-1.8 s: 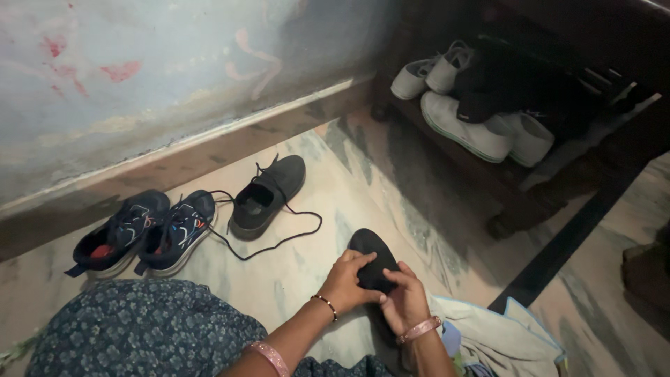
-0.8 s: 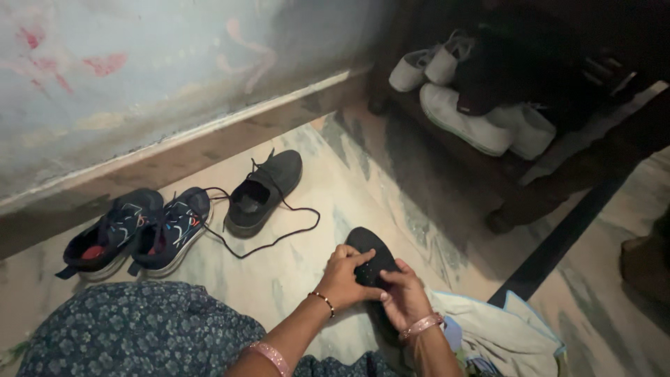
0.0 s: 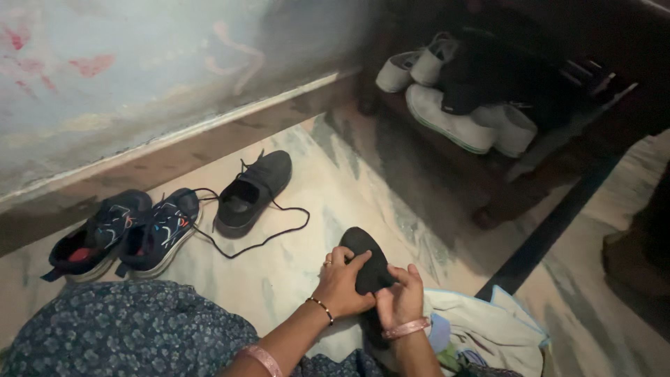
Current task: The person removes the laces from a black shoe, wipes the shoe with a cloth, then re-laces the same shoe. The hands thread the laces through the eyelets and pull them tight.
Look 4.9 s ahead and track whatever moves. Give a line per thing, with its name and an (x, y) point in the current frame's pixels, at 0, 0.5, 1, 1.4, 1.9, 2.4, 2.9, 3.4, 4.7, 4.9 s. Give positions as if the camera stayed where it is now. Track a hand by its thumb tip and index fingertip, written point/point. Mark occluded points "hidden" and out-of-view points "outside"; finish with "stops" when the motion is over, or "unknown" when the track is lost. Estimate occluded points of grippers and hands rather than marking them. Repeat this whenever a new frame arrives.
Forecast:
black shoe without laces: (371, 272) (372, 274) (375, 276) (377, 279) (380, 280) (374, 280) (373, 278) (374, 278) (381, 282) (383, 281)
left hand: (370, 297)/(367, 254) (370, 299)/(372, 255) (368, 297)/(372, 257) (373, 298)/(372, 256) (374, 291)/(378, 266) (370, 294)/(371, 263) (368, 294)/(370, 267) (370, 291)/(367, 267) (381, 323)/(370, 241) (382, 316)/(372, 242)
right hand: (393, 269)/(407, 260) (396, 271)/(401, 261) (410, 268)/(405, 262) (384, 291)/(404, 276) (389, 294)/(412, 264) (383, 274)/(385, 255) (378, 284)/(385, 257) (389, 291)/(389, 248) (438, 273)/(466, 269) (421, 280)/(442, 275)

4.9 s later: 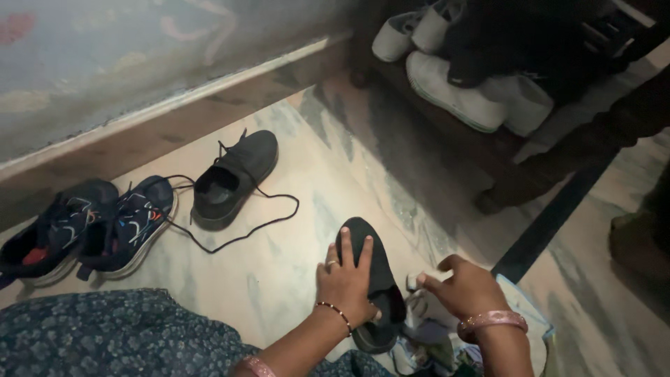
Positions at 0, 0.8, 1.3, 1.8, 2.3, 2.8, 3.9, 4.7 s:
black shoe without laces: (378, 280) (370, 281) (372, 280) (367, 277) (369, 279) (365, 263) (358, 252) (351, 253)
patterned cloth with blue trim: (448, 327) (448, 327) (448, 327) (448, 327) (448, 327) (448, 327) (495, 370) (468, 370)
left hand: (376, 317)/(367, 235) (365, 318)/(391, 307) (369, 319)/(389, 302) (373, 313)/(380, 292) (375, 316)/(380, 292) (369, 284)/(374, 269) (377, 237)/(377, 245) (342, 214)/(349, 221)
right hand: (420, 279)/(444, 272) (401, 308)/(402, 299) (399, 307)/(402, 296) (400, 304)/(401, 295) (399, 307)/(403, 296) (397, 281)/(397, 279) (396, 239)/(389, 236) (376, 275)/(374, 233)

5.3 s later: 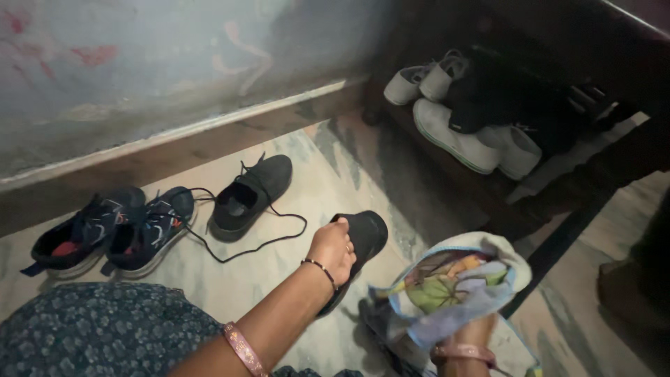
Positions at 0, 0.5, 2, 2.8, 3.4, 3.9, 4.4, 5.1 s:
black shoe without laces: (356, 249) (364, 261) (378, 270) (358, 277) (352, 283) (331, 246) (352, 259) (349, 240)
patterned cloth with blue trim: (452, 288) (407, 290) (403, 302) (398, 304) (390, 304) (361, 299) (369, 298) (373, 289)
left hand: (347, 220)/(344, 229) (368, 252)/(369, 264) (376, 247)/(385, 253) (372, 251)/(375, 244) (368, 250)/(370, 246) (323, 207)/(318, 207) (352, 232)/(343, 235) (365, 252)/(338, 240)
right hand: (484, 269)/(464, 259) (368, 275)/(382, 261) (394, 278)/(392, 276) (393, 275)/(391, 271) (381, 273)/(378, 272) (343, 306)/(340, 300) (362, 288)/(362, 277) (369, 290)/(366, 278)

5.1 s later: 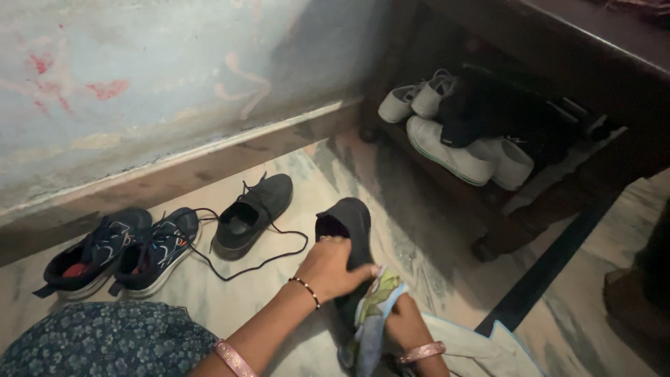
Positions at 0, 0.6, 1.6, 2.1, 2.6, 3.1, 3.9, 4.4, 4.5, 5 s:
black shoe without laces: (354, 256) (364, 265) (354, 256) (362, 255) (366, 268) (351, 242) (362, 263) (367, 269) (369, 271) (378, 274)
patterned cloth with blue trim: (379, 304) (394, 288) (379, 291) (373, 314) (391, 310) (367, 307) (380, 308) (396, 292) (394, 292) (389, 303)
left hand: (370, 266)/(344, 256) (345, 245)/(365, 243) (342, 255)/(349, 258) (347, 252)/(360, 251) (353, 263)/(366, 261) (336, 242)/(353, 238) (358, 262)/(354, 262) (383, 286)/(377, 294) (382, 285)/(374, 290) (375, 280)/(377, 282)
right hand: (375, 305)/(372, 292) (381, 289)/(391, 264) (352, 295)/(352, 287) (361, 274)/(357, 257) (370, 293)/(366, 288) (316, 285)/(318, 271) (378, 291)/(378, 287) (389, 287)/(390, 273) (388, 293)/(387, 280) (356, 349)/(370, 296)

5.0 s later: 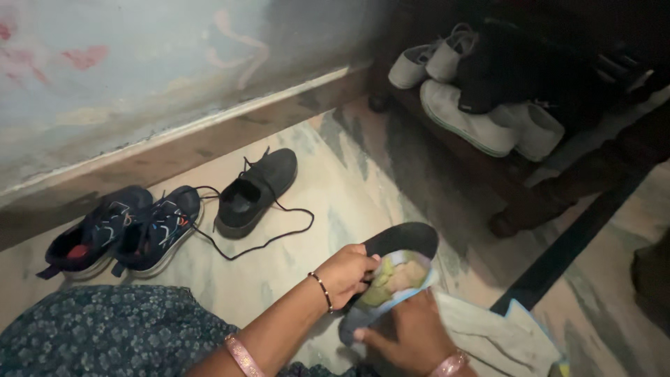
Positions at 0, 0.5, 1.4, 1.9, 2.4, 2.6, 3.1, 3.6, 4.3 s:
black shoe without laces: (385, 253) (383, 236) (385, 257) (389, 254) (395, 247) (386, 255) (383, 257) (373, 256) (369, 250)
patterned cloth with blue trim: (398, 285) (402, 263) (407, 280) (409, 281) (404, 272) (406, 290) (406, 271) (406, 272) (409, 295)
left hand: (382, 260)/(384, 262) (377, 245)/(374, 250) (389, 267)/(378, 271) (388, 265)/(382, 264) (381, 273)/(396, 269) (388, 273)/(380, 272) (384, 274)/(387, 275) (384, 277)/(387, 279) (371, 286)/(383, 279)
right hand: (362, 334)/(377, 278) (395, 281)/(384, 248) (410, 281)/(409, 253) (420, 281)/(412, 245) (395, 295)/(384, 258) (418, 276)/(424, 262) (407, 290)/(408, 273) (412, 283)/(409, 264) (423, 283)/(425, 261)

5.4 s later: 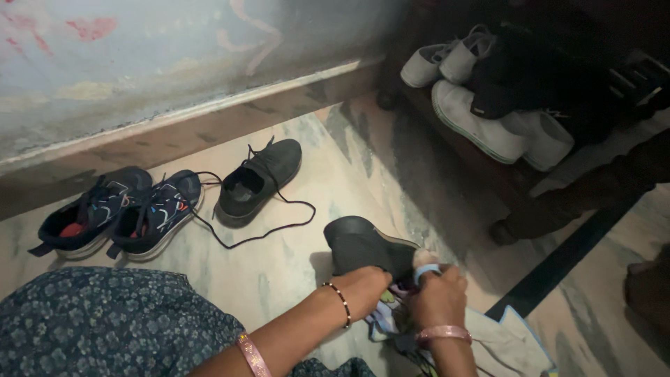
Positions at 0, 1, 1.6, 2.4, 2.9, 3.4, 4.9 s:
right hand: (419, 293)/(418, 272) (423, 289)/(429, 257) (405, 288)/(424, 261) (401, 284)/(402, 261) (407, 286)/(407, 261) (414, 285)/(416, 262) (418, 285)/(424, 281)

